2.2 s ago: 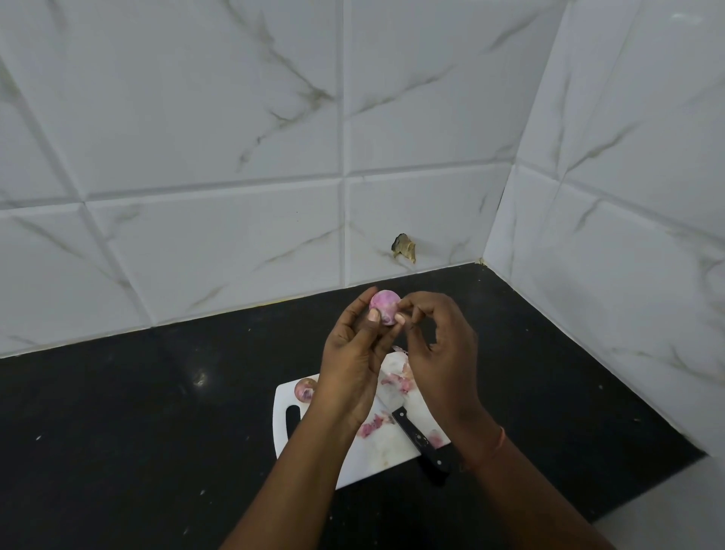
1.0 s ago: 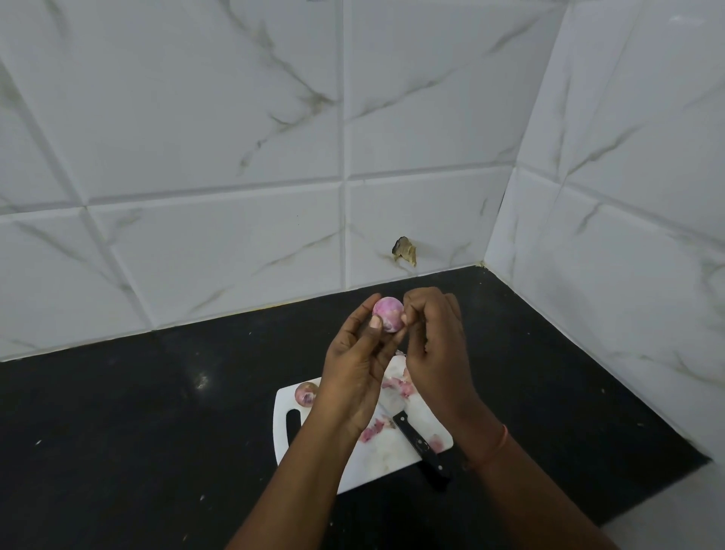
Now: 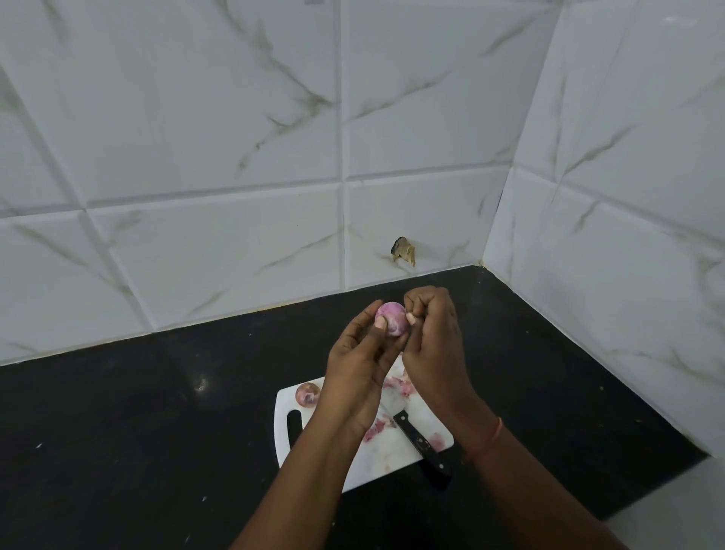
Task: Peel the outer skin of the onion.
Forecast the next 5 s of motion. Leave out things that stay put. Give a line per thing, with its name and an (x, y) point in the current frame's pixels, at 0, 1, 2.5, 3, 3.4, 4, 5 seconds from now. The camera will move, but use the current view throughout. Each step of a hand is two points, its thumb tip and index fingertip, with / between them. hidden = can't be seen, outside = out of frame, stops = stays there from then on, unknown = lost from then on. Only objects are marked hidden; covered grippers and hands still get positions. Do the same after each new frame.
small purple onion: (392, 318) (389, 319) (385, 317) (371, 314) (373, 312) (387, 313) (378, 317)
left hand: (382, 322)/(385, 308) (383, 319)/(394, 313) (396, 331)/(379, 305) (373, 320)/(364, 305) (360, 313)/(375, 309) (372, 308)/(381, 311) (363, 302)/(394, 306)
right hand: (421, 323)/(411, 314) (409, 318)/(402, 312) (404, 318)/(409, 299) (411, 330)/(404, 316) (427, 326)/(426, 322) (390, 322)/(393, 295) (398, 323)/(401, 320)

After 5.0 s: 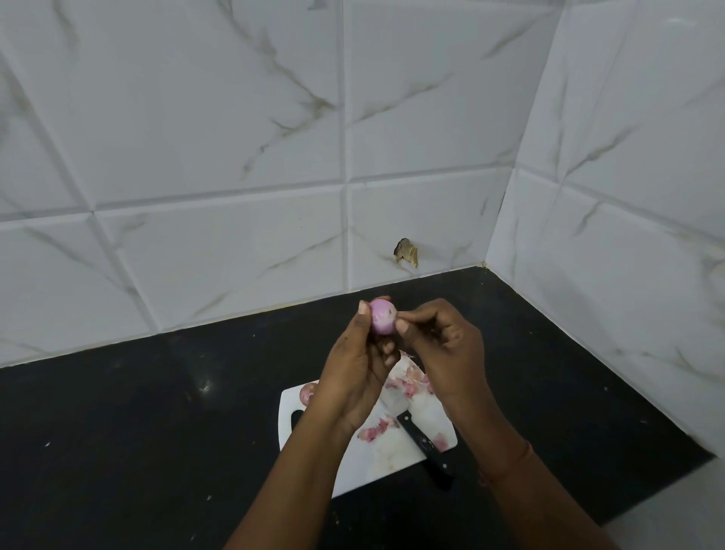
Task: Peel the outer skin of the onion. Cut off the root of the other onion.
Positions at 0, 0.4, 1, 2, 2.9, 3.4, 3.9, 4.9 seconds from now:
small purple onion: (382, 316) (371, 335) (314, 422) (314, 438) (309, 437) (305, 443) stops
small reddish-brown onion: (308, 394) (308, 394) (308, 394) (308, 394) (308, 394) (308, 394) (314, 399) (381, 394)
black-handled kitchen knife: (406, 421) (406, 421) (406, 421) (411, 380) (448, 400) (406, 416) (412, 419) (413, 418)
pile of pink onion peels: (412, 384) (412, 384) (412, 384) (412, 384) (442, 375) (439, 379) stops
left hand: (367, 302)/(397, 306) (365, 323)/(371, 328) (327, 435)/(304, 414) (328, 445)/(311, 434) (326, 437)/(313, 425) (322, 413)/(299, 397) (318, 405)/(318, 382) (387, 410)/(375, 384)
right hand: (401, 322)/(404, 319) (422, 343)/(431, 345) (407, 386)/(407, 377) (414, 396)/(425, 392) (458, 422)/(463, 420) (417, 436)/(415, 421) (409, 480)/(411, 480) (419, 445)/(423, 416)

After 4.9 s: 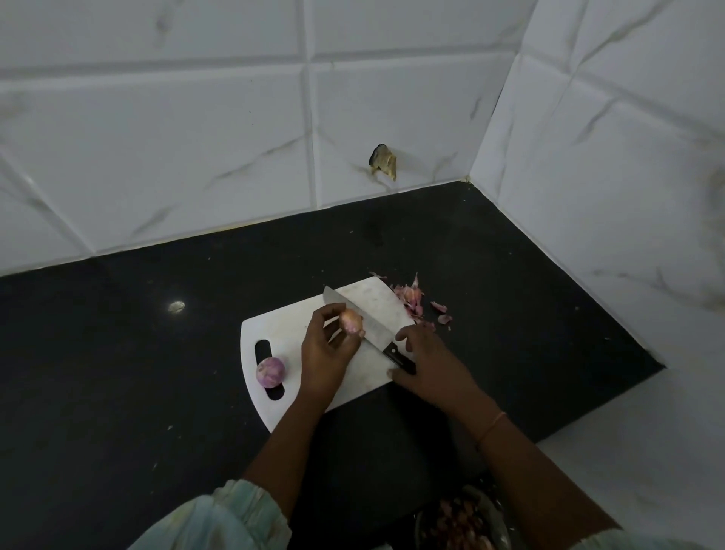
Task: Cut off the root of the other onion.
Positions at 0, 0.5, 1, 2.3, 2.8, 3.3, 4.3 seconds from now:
black-handled kitchen knife: (385, 344) (396, 334) (386, 330) (379, 327) (377, 334) (380, 332) (381, 300)
left hand: (358, 336)/(346, 310) (366, 339)/(359, 314) (363, 339)/(358, 310) (368, 339)/(359, 313) (367, 339)/(358, 315) (367, 337)/(346, 309) (367, 336)/(359, 324)
right hand: (391, 369)/(396, 342) (394, 343)/(404, 361) (386, 335)/(396, 354) (384, 336)/(391, 341) (385, 340)/(390, 342) (383, 338)/(391, 346) (367, 327)/(364, 329)

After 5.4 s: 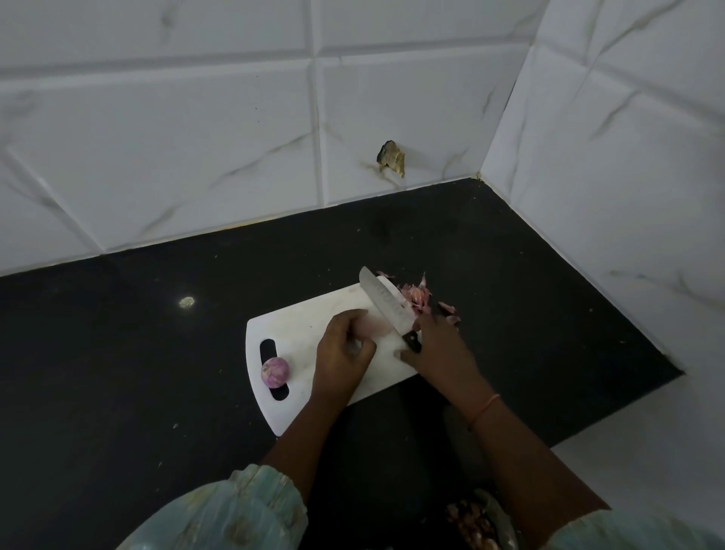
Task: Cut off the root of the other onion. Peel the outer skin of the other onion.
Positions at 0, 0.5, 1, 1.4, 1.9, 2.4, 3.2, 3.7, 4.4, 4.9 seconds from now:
small reddish-brown onion: (366, 327) (356, 323) (360, 327) (365, 325) (365, 326) (368, 329) (369, 326) (361, 322) (354, 327) (400, 285)
black-handled kitchen knife: (404, 328) (405, 322) (407, 323) (387, 328) (387, 328) (388, 327) (385, 322) (376, 327) (398, 335) (427, 329)
left hand: (368, 341)/(366, 313) (369, 332)/(353, 310) (375, 338)/(361, 309) (372, 336)/(361, 306) (366, 332)/(360, 309) (372, 336)/(367, 311) (374, 335)/(366, 312) (368, 329)/(359, 309) (344, 319)/(360, 307) (403, 278)/(410, 263)
right hand: (400, 344)/(413, 329) (407, 333)/(411, 338) (409, 335)/(411, 337) (391, 338)/(395, 346) (391, 339)/(397, 349) (390, 335)/(398, 347) (385, 335)/(394, 346) (379, 341)/(386, 346) (391, 345)/(402, 330) (403, 302)/(405, 272)

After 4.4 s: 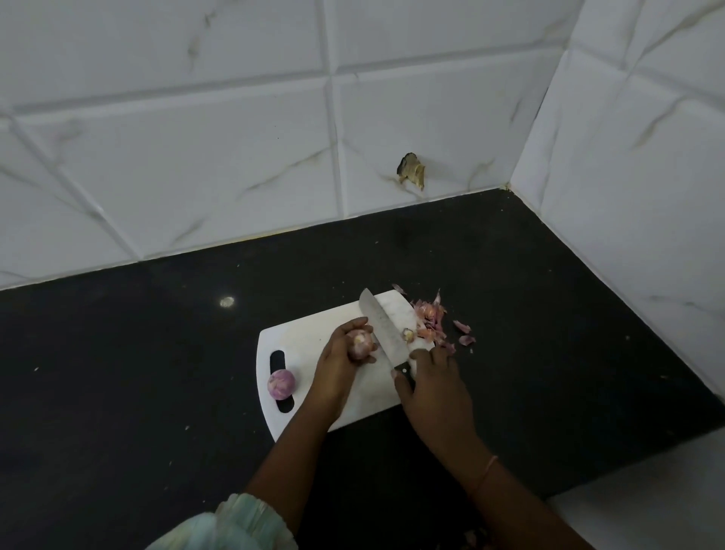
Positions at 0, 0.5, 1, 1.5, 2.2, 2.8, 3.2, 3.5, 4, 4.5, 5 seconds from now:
small reddish-brown onion: (360, 344) (405, 305) (423, 300) (441, 295) (464, 280) (489, 274) (481, 273) (464, 272) (456, 274) (458, 278) (453, 276)
black-handled kitchen knife: (398, 357) (438, 345) stops
left hand: (350, 335)/(367, 324) (408, 297)/(416, 282) (403, 275)/(422, 285) (401, 263)/(410, 265) (457, 287)/(458, 256) (451, 269)/(450, 262) (462, 289)/(464, 255) (460, 288)/(454, 255) (467, 287)/(457, 252) (459, 281)/(456, 260) (456, 277)/(453, 259)
right hand: (396, 365)/(410, 350) (406, 323)/(410, 292) (417, 301)/(406, 288) (442, 299)/(439, 278) (472, 281)/(470, 264) (502, 273)/(490, 265) (505, 263)/(471, 275) (489, 267)/(480, 268) (470, 284)/(470, 274) (475, 279)/(470, 272) (470, 277)/(466, 268)

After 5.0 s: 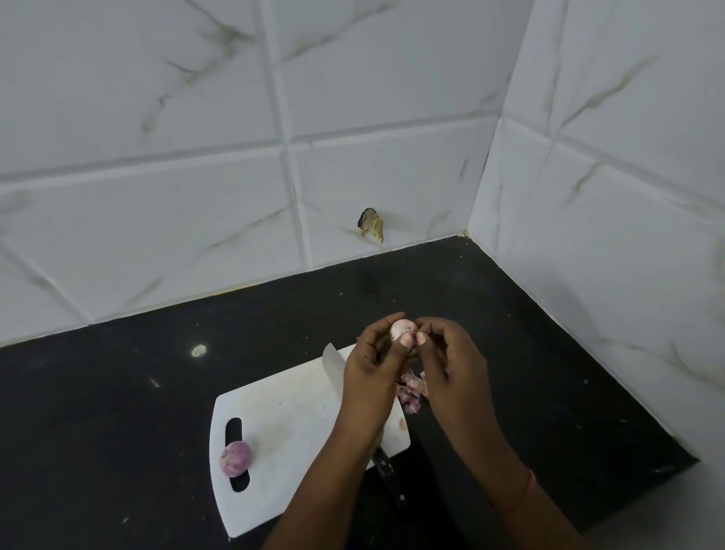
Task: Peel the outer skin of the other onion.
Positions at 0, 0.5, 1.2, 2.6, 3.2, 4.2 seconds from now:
small reddish-brown onion: (404, 336) (411, 344) (403, 334) (390, 327) (393, 332) (391, 334)
left hand: (407, 337)/(404, 318) (397, 329)/(423, 334) (399, 336)/(403, 321) (377, 321)/(391, 304) (386, 330)/(404, 323) (376, 331)/(399, 325)
right hand: (421, 337)/(417, 328) (418, 335)/(417, 333) (431, 329)/(429, 319) (394, 344)/(406, 307) (401, 346)/(401, 313) (402, 343)/(397, 316)

